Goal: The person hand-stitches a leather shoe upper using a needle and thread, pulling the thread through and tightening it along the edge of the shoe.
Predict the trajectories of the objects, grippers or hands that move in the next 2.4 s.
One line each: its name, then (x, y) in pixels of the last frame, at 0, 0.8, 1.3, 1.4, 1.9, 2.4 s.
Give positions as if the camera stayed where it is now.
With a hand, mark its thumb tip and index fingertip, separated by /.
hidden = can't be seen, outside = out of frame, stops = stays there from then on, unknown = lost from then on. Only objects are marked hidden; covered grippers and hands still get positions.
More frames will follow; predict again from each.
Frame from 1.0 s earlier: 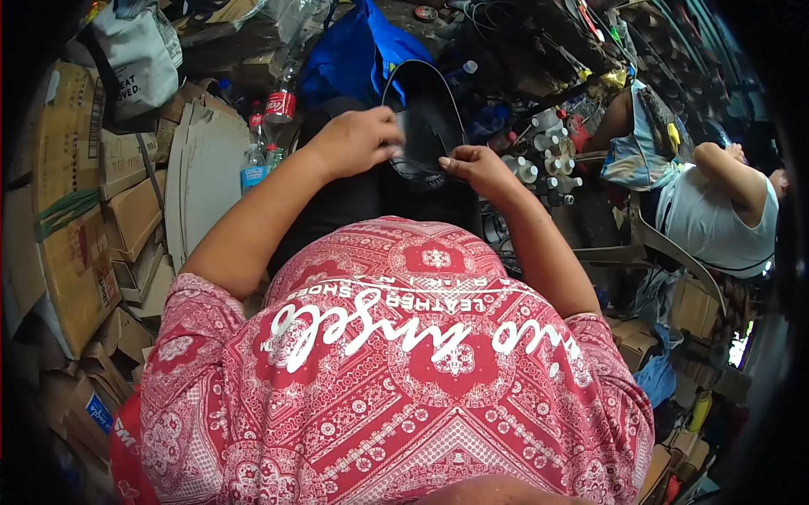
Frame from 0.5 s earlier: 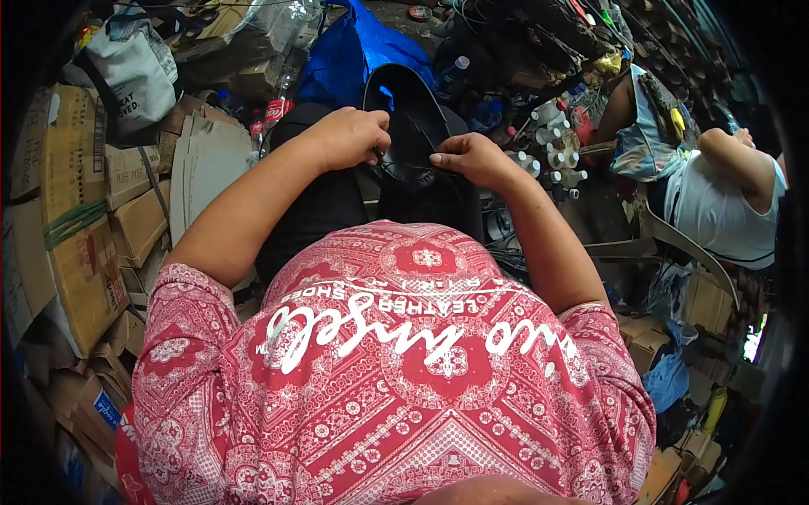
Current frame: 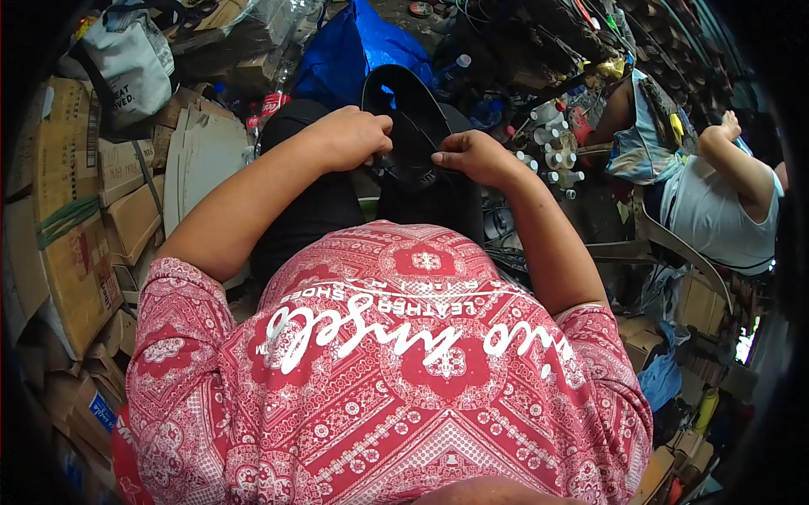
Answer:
needle with dark thread: (434, 150) (425, 151) (437, 175) (469, 189) (438, 167) (443, 168)
left hand: (367, 159)/(374, 153) (410, 152)/(418, 141) (432, 166)/(424, 157) (430, 166)/(420, 158) (421, 160)/(427, 158) (422, 163)/(430, 159)
right hand: (434, 162)/(437, 156) (426, 154)/(439, 146) (441, 186)/(452, 189) (471, 190)/(478, 198) (452, 180)/(445, 167) (456, 176)/(451, 166)

